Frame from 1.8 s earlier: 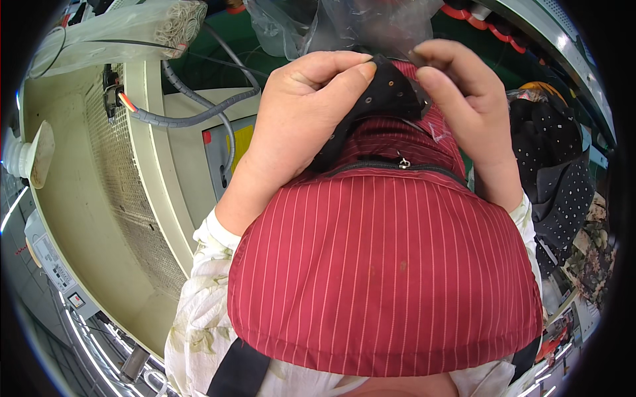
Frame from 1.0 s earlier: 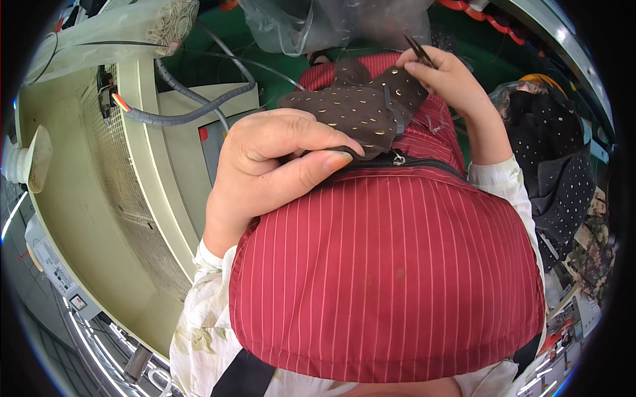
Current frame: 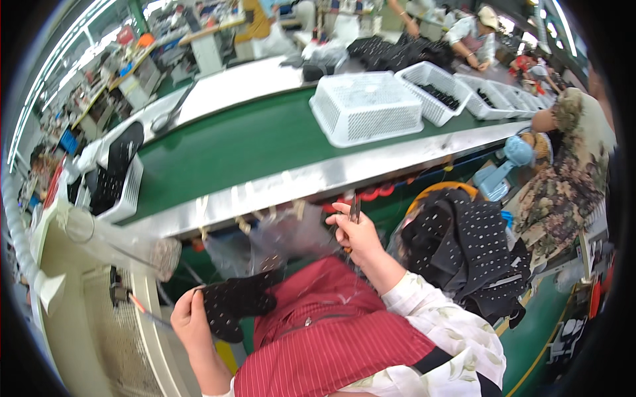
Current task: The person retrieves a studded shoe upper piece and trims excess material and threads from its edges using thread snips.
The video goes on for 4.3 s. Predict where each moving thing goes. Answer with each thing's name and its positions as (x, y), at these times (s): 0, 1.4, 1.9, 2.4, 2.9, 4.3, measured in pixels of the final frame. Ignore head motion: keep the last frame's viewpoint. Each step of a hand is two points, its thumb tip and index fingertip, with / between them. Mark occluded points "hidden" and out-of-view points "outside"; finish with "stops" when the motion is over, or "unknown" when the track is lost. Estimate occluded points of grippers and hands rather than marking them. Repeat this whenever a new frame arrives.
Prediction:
black studded shoe upper: (238, 300) (313, 144) (275, 189) (282, 188) stops
thread snips: (355, 210) (367, 269) (359, 255) (356, 256) hidden hidden
left hand: (196, 294)/(198, 290) (225, 111)/(237, 111) (208, 155)/(192, 158) (242, 200)/(187, 65) (259, 210)/(195, 77) (298, 154)/(258, 72)
right hand: (338, 216)/(336, 207) (367, 274)/(366, 266) (350, 261)/(351, 255) (345, 260)/(344, 254) (345, 270)/(344, 264) (346, 273)/(346, 264)

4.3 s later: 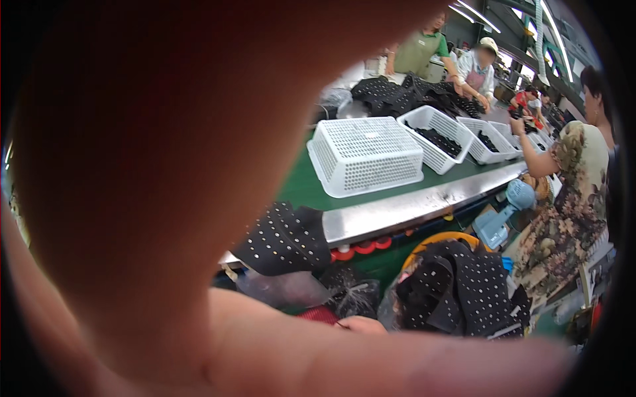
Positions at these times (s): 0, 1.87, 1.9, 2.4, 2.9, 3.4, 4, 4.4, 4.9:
black studded shoe upper: (281, 240) (281, 240) (281, 240) (281, 240) (281, 240) (277, 239) (282, 260) (273, 249) (257, 248)
thread snips: hidden (362, 307) (373, 300) (431, 284) (436, 289) (341, 267) (369, 299) (393, 298) (282, 232)
long thin black tape strip: hidden (322, 342) (324, 337) (297, 327) (344, 319) (299, 249) (306, 265) (342, 310) (264, 254)
left hand: (290, 239)/(248, 130) (319, 356)/(323, 343) (317, 356)/(322, 349) (248, 342)/(250, 341) (256, 316)/(254, 300) (274, 241)/(272, 221) (269, 255)/(266, 235) (273, 260)/(257, 238) (263, 262)/(254, 242)
right hand: (336, 336)/(335, 326) (343, 314)/(340, 316) (350, 306)/(347, 308) (444, 252)/(438, 251) (440, 264)/(438, 264) (328, 271)/(329, 267) (354, 304)/(353, 305) (381, 302)/(382, 301) (264, 243)/(265, 247)

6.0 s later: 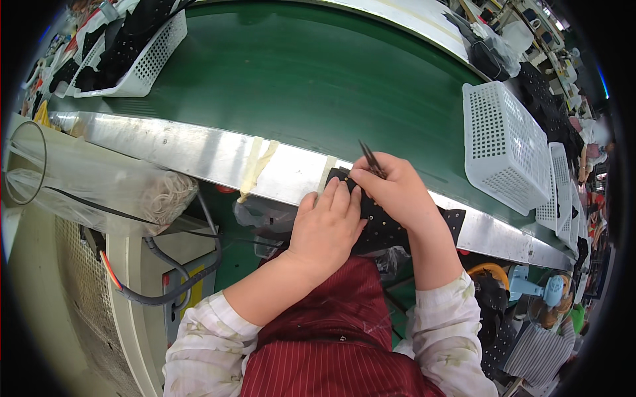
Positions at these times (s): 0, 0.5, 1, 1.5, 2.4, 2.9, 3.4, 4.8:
thread snips: (373, 161) (355, 159) (349, 155) (393, 175) (390, 174) (378, 170) (387, 171) (389, 180)
long thin black tape strip: (346, 173) (337, 174) (334, 171) (353, 176) (359, 179) (359, 180) (367, 182) (375, 184)
left hand: (360, 222)/(357, 191) (354, 221)/(351, 191) (353, 218)/(347, 186) (352, 219)/(343, 190) (358, 220)/(343, 177) (357, 217)/(348, 174) (368, 221)/(362, 178) (353, 212)/(359, 177)
right hand: (355, 172)/(355, 174) (348, 170)/(354, 176) (346, 165)/(356, 172) (374, 188)/(379, 194) (378, 182)/(383, 188) (376, 179)/(383, 184) (380, 179)/(384, 184) (389, 190)/(396, 185)

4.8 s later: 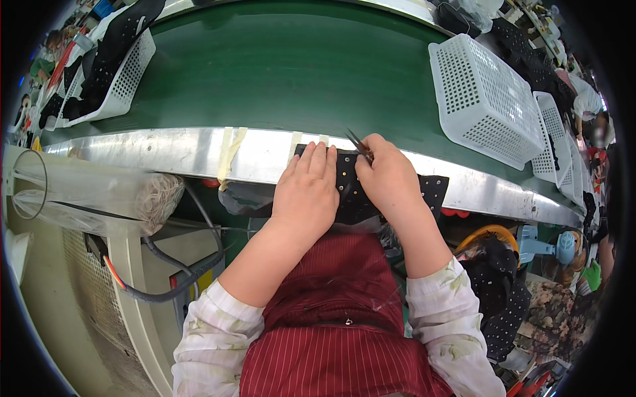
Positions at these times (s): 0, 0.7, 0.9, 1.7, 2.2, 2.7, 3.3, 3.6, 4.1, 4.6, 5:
black studded shoe upper: (353, 191) (357, 188) (361, 188) (354, 190) (358, 191) (360, 192) (369, 196) (368, 197) (351, 195) stops
thread snips: (361, 147) (399, 188) (417, 160) (411, 158) (406, 161) (399, 163) (389, 159) stops
long thin black tape strip: (347, 153) (363, 175) (363, 160) (358, 165) (363, 165) (363, 167) (372, 168) (355, 165) stops
left hand: (330, 184)/(329, 149) (329, 182)/(330, 147) (320, 186)/(325, 152) (314, 200)/(327, 165) (322, 199)/(334, 164) (326, 199)/(341, 165) (343, 196)/(361, 167) (338, 196)/(364, 167) (310, 210)/(311, 170) (335, 207)/(324, 165) (338, 209)/(318, 163)
right hand: (362, 157)/(370, 151) (377, 204)/(378, 211) (395, 167)/(397, 176) (392, 166)/(397, 175) (390, 166)/(396, 176) (389, 167)/(396, 176) (385, 166)/(393, 170) stops

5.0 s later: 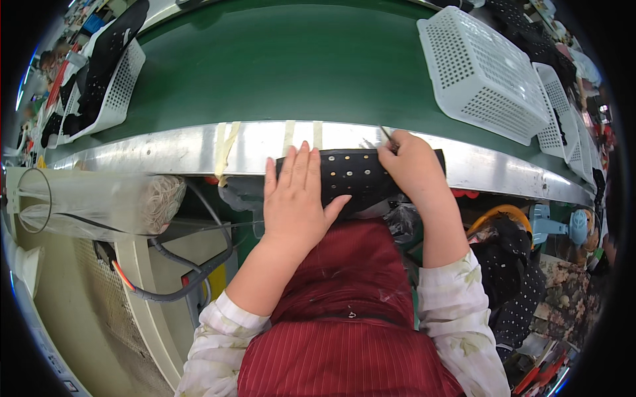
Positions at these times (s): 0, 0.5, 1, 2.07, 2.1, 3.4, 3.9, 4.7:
black studded shoe upper: (354, 179) (332, 168) (331, 169) (381, 175) (383, 174) (387, 174) (372, 170) (358, 177)
thread snips: (390, 140) (386, 141) (398, 144) (397, 197) (398, 194) (475, 174) (462, 169) (462, 167)
long thin black tape strip: (350, 151) (347, 152) (349, 152) (390, 171) (389, 170) (416, 156) (421, 157) (431, 157)
left hand: (338, 196)/(312, 150) (374, 193)/(374, 161) (374, 189)/(380, 161) (362, 184)/(371, 162) (363, 184)/(371, 163) (370, 191)/(380, 161) (386, 193)/(397, 159) (397, 197)/(409, 160)
right hand: (384, 147)/(395, 149) (383, 148)/(392, 150) (387, 150)/(392, 160) (369, 199)/(375, 193) (369, 196)/(375, 192) (468, 171)/(468, 159) (457, 166)/(456, 156) (455, 166)/(458, 153)

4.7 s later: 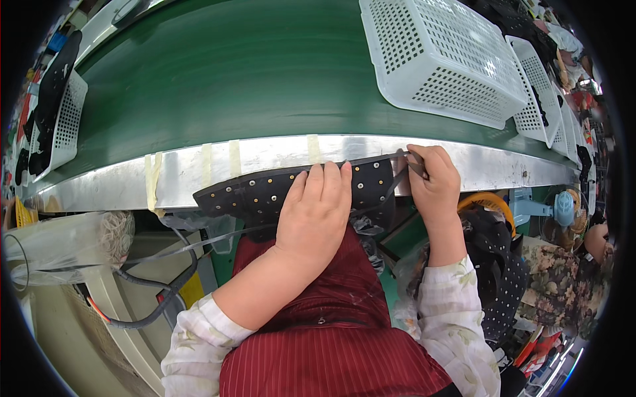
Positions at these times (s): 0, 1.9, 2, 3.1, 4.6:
black studded shoe upper: (290, 193) (344, 183) (344, 183) (283, 351) (288, 372)
thread snips: (418, 166) (407, 154) (407, 154) (343, 331) (331, 378)
long thin black tape strip: (378, 159) (373, 160) (372, 159) (308, 320) (306, 358)
left hand: (340, 208)/(347, 167) (356, 171)/(347, 153) (356, 171)/(347, 155) (285, 342)/(283, 328) (280, 362)/(284, 352)
right hand: (410, 165)/(411, 150) (409, 158)/(410, 146) (409, 158)/(410, 146) (309, 339)/(313, 332) (299, 365)/(299, 372)

